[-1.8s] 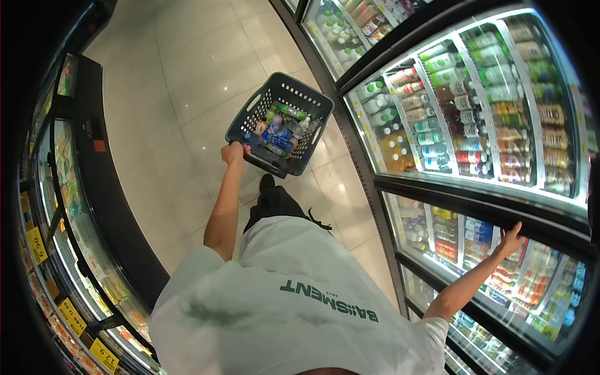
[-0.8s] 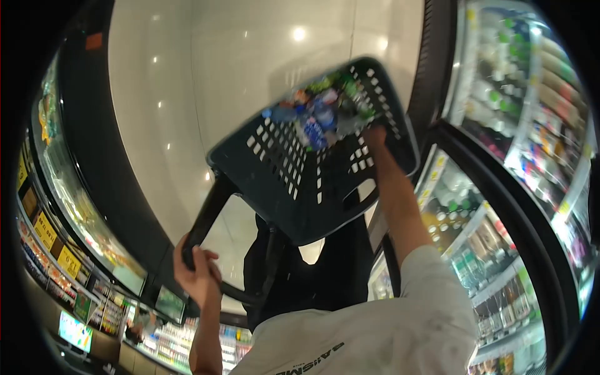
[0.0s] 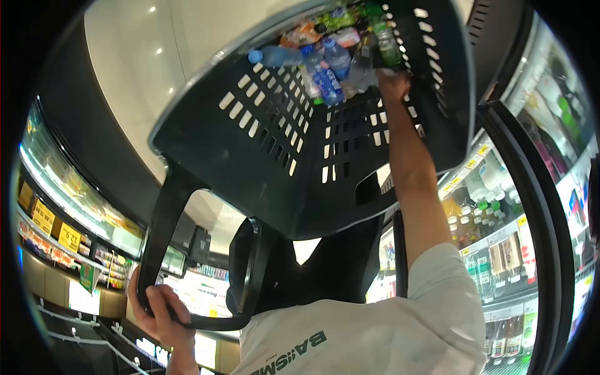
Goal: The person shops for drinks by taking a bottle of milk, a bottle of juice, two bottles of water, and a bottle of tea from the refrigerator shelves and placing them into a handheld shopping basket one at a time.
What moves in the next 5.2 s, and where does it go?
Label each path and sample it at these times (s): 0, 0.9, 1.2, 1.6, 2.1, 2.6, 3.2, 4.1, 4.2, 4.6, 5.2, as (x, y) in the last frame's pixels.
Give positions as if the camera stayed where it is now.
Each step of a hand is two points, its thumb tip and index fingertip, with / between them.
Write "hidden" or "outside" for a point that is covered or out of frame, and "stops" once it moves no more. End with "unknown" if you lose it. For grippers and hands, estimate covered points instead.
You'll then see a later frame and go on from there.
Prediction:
dark plastic shopping basket: (314, 122) (333, 175) (324, 262) (321, 328) stops
white milk bottle: (382, 79) outside outside outside outside outside outside outside outside outside outside
black-framed glass door of the dairy fridge: (390, 356) (390, 356) (390, 356) (390, 356) (390, 356) (390, 356) (399, 364) (358, 374) outside outside outside
left hand: (148, 288)/(139, 267) (149, 257)/(161, 250) (179, 333)/(148, 327) (293, 371)/(312, 372) outside outside outside outside outside outside outside
right hand: (378, 72)/(404, 69) outside/(335, 374) outside/(329, 374) outside outside outside outside outside outside outside outside

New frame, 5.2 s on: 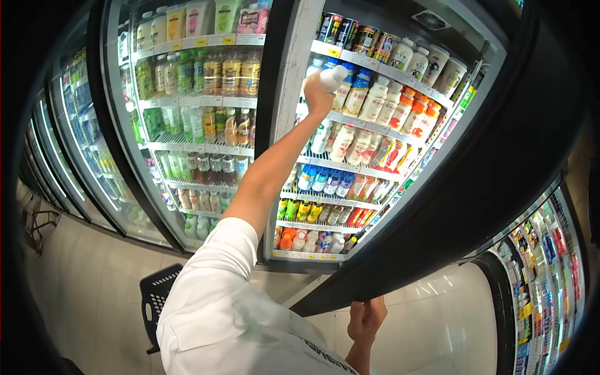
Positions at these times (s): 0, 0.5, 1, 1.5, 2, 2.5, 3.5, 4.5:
dark plastic shopping basket: (161, 298) (161, 298) (161, 298) (161, 298) (164, 312) (161, 311) (162, 305) (141, 295)
black-framed glass door of the dairy fridge: (469, 197) (460, 182) (422, 162) (376, 195) (303, 222) (223, 239) stops
left hand: (335, 94)/(323, 73) (325, 90)/(306, 73) (299, 177)/(301, 161) (164, 334)/(152, 329) (164, 356)/(154, 343) (161, 352)/(162, 350) (146, 344)/(146, 342) (127, 330)/(129, 330)
right hand: (358, 297)/(358, 291) (348, 289)/(349, 283) (326, 270)/(331, 264) (291, 204)/(300, 212) (294, 150)/(307, 144) (214, 297)/(217, 296) (176, 334)/(177, 334) (151, 320)/(153, 320)

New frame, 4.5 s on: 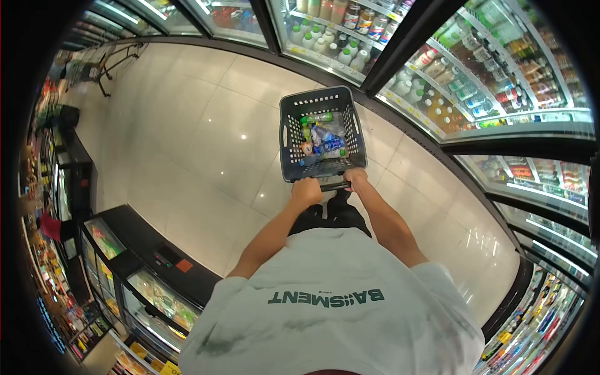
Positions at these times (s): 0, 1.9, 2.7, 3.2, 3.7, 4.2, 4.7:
dark plastic shopping basket: (322, 135) (287, 132) (284, 125) (283, 130) (290, 129) (291, 129) (279, 123)
white and green juice bottle with green cap: hidden hidden (296, 146) (295, 153) (279, 125) (291, 130) (341, 159)
left hand: (316, 190)/(313, 187) (258, 184)/(257, 183) (245, 160)/(243, 154) (241, 166)/(244, 159) (246, 154)/(246, 148) (250, 158)/(248, 152) (348, 177)/(346, 146)
right hand: (344, 175)/(345, 175) (290, 180)/(291, 182) (302, 154)/(304, 158) (300, 161)/(307, 161) (289, 137)/(295, 136) (293, 137)/(303, 134) (347, 164)/(360, 157)

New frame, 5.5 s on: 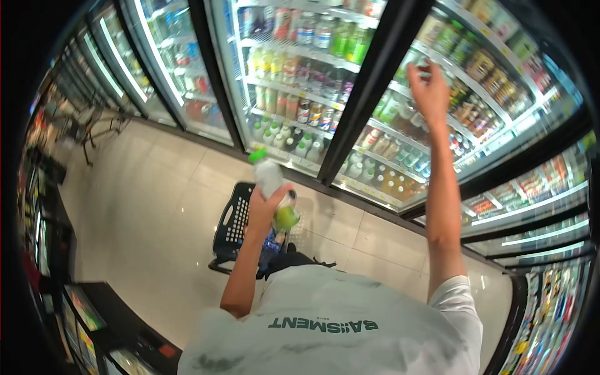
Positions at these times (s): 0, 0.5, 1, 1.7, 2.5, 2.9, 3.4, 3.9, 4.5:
dark plastic shopping basket: (242, 227) (242, 227) (242, 227) (242, 227) (242, 227) (242, 227) (256, 226) stops
white and green juice bottle with green cap: (274, 189) (277, 176) (314, 171) (417, 77) (395, 85) hidden hidden hidden hidden
black-framed glass door of the tea and juice fridge: (445, 112) (443, 120) (478, 121) (517, 189) (520, 187) (482, 153) (427, 133) (421, 147) (426, 146)
left hand: (285, 188)/(282, 181) (287, 188)/(279, 172) (323, 177)/(316, 165) (413, 82)/(412, 67) (406, 72)/(399, 63) (333, 161)/(332, 151) (240, 262)/(228, 255) (240, 268)/(230, 262) (222, 252)/(219, 251)
right hand: (407, 65)/(426, 61) (398, 41)/(413, 47) (416, 87)/(424, 89) (458, 202)/(463, 201) (445, 178)/(455, 175) (431, 135)/(438, 129) (380, 87)/(388, 93) (384, 71)/(393, 75) (391, 75)/(397, 78)

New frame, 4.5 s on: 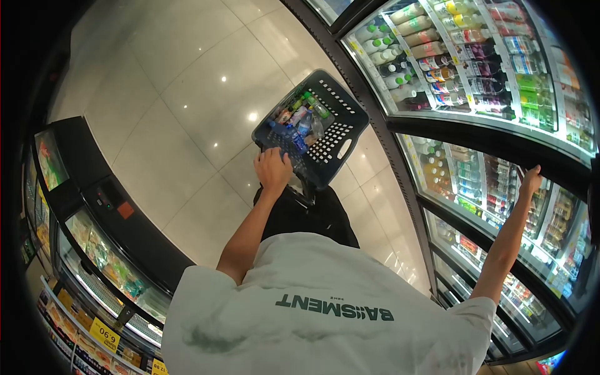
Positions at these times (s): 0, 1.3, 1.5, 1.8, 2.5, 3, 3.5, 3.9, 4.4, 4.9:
dark plastic shopping basket: (311, 128) (308, 111) (310, 109) (317, 109) (318, 127) (317, 135) (321, 140) (318, 141) (318, 141) (303, 140)
clear bottle with pointed green cap: (317, 105) (314, 105) (316, 106) (323, 112) (384, 192) (378, 221) (373, 229) (361, 227) (289, 228) (147, 216)
black-framed glass door of the tea and juice fridge: (497, 202) hidden hidden hidden (522, 203) stops
left hand: (285, 155)/(280, 150) (263, 161)/(263, 155) (265, 159)/(267, 152) (270, 154)/(274, 145) (275, 161)/(276, 156) (275, 162)/(272, 159) (276, 177)/(270, 176) (337, 232)/(336, 211) (294, 225)/(290, 207) (152, 210)/(145, 198)
right hand: (538, 163)/(535, 163) (316, 118)/(323, 114) (313, 121)/(320, 121) (322, 119)/(318, 125) (355, 204)/(352, 179) (356, 232)/(357, 211) (355, 241)/(357, 220) (346, 244)/(346, 223) (295, 250)/(305, 217) (282, 191)/(296, 190)

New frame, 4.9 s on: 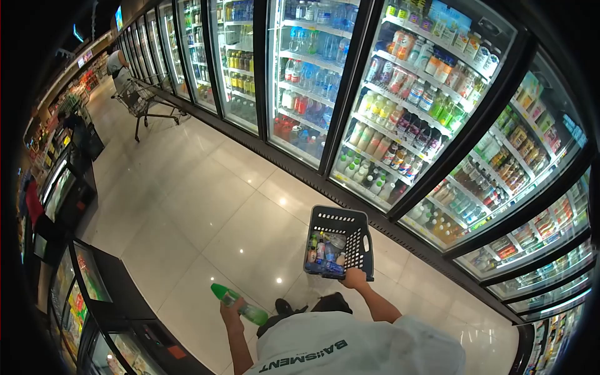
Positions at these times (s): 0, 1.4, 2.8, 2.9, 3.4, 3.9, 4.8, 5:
dark plastic shopping basket: (338, 243) (288, 198) (267, 165) (270, 165) (252, 123) stops
clear bottle with pointed green cap: (239, 304) (195, 151) (218, 87) (221, 86) (224, 84) (216, 81) (286, 38) (301, 38)
black-framed glass door of the water fridge: (309, 75) (309, 75) (309, 75) (309, 75) (309, 75) (316, 57) (321, 41) (324, 40)
left hand: (243, 300)/(234, 293) (190, 146)/(195, 143) (215, 78)/(226, 81) (218, 77)/(230, 79) (221, 76)/(230, 78) (215, 74)/(222, 76) (288, 40)/(289, 33) (304, 39)/(305, 33)
right hand: (339, 279)/(348, 276) (274, 207)/(283, 206) (274, 171)/(277, 182) (283, 166)/(288, 173) (256, 79)/(262, 81) (260, 54)/(265, 54) (233, 74)/(236, 73) (233, 80)/(235, 79)

